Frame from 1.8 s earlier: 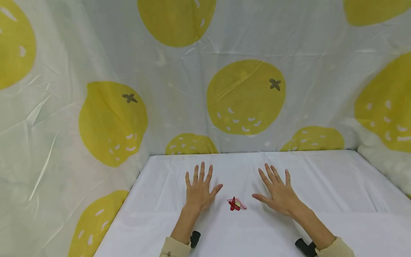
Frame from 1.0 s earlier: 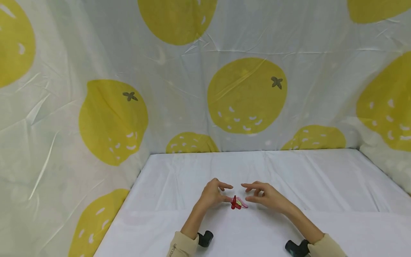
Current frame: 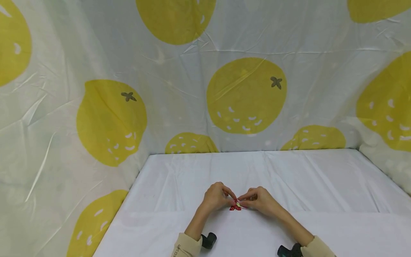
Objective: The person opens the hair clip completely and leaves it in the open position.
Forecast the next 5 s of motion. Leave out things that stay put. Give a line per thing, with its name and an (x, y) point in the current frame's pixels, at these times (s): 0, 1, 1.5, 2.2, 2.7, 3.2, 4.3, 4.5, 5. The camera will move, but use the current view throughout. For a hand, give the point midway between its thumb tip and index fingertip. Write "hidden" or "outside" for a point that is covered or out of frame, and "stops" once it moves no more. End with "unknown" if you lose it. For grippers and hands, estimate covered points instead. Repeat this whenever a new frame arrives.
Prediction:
red snap hair clip: (235, 202) (236, 202) (237, 202) (237, 202) (238, 202) (237, 204) (238, 195) stops
red snap hair clip: (236, 207) (236, 207) (236, 207) (236, 207) (236, 207) (236, 207) (236, 197) stops
left hand: (231, 203) (232, 202) (231, 203) (231, 205) (230, 206) (231, 205) (230, 199) (230, 198) (229, 194)
right hand: (235, 203) (234, 204) (234, 202) (234, 204) (236, 201) (236, 201) (238, 196) stops

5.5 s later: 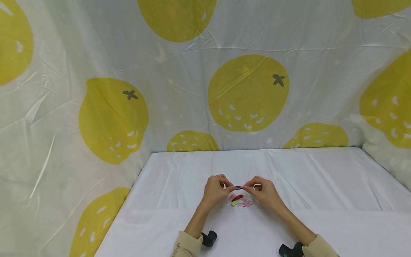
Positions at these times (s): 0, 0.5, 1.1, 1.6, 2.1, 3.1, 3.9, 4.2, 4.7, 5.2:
red snap hair clip: (238, 187) (238, 186) (238, 182) (238, 182) (237, 183) (239, 178) (238, 173) (237, 171) stops
left hand: (231, 189) (230, 188) (230, 184) (229, 185) (228, 186) (231, 181) (232, 175) (232, 173) stops
right hand: (241, 189) (240, 188) (240, 186) (239, 185) (239, 185) (240, 180) (239, 176) (239, 176) stops

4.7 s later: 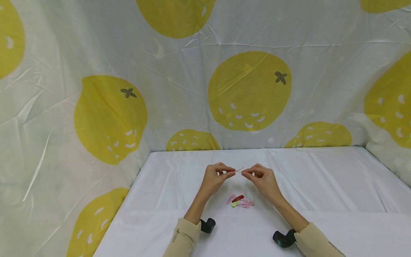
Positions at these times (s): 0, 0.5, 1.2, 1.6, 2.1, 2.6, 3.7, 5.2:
red snap hair clip: (238, 171) (237, 171) (237, 163) stops
red snap hair clip: (238, 198) (238, 198) (238, 198) (238, 198) (238, 198) (238, 198) (238, 198) (240, 188)
left hand: (231, 173) (230, 172) (229, 164) (229, 162) (228, 164) (224, 166) (231, 203) (233, 193)
right hand: (240, 174) (238, 173) (239, 166) (238, 163) (237, 165) (240, 166) (238, 199) (239, 189)

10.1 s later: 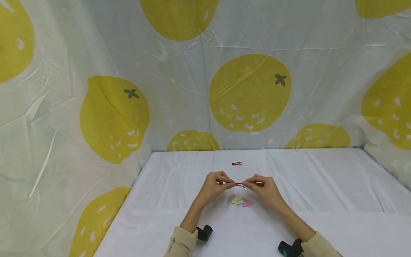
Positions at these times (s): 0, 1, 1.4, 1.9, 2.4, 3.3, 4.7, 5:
red snap hair clip: (240, 184) (238, 167) stops
left hand: (231, 185) (230, 168) (229, 167) (229, 166) (228, 167) (232, 196) stops
right hand: (239, 184) (239, 168) (238, 168) (238, 167) (239, 167) (243, 200) stops

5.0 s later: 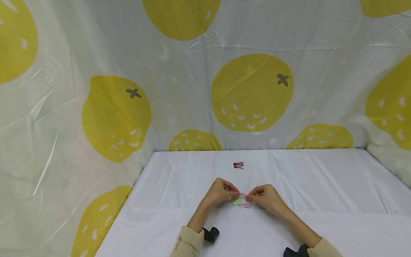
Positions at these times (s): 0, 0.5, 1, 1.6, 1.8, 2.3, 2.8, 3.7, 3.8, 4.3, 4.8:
pink snap hair clip: (244, 195) (244, 191) (244, 187) stops
left hand: (235, 195) (236, 189) (237, 187) (234, 183) (235, 184) (238, 191) (242, 187) (237, 190) stops
right hand: (244, 199) (245, 193) (246, 188) (244, 185) (245, 185) (242, 189) (239, 190) (242, 192) (243, 192) (243, 188) (243, 188)

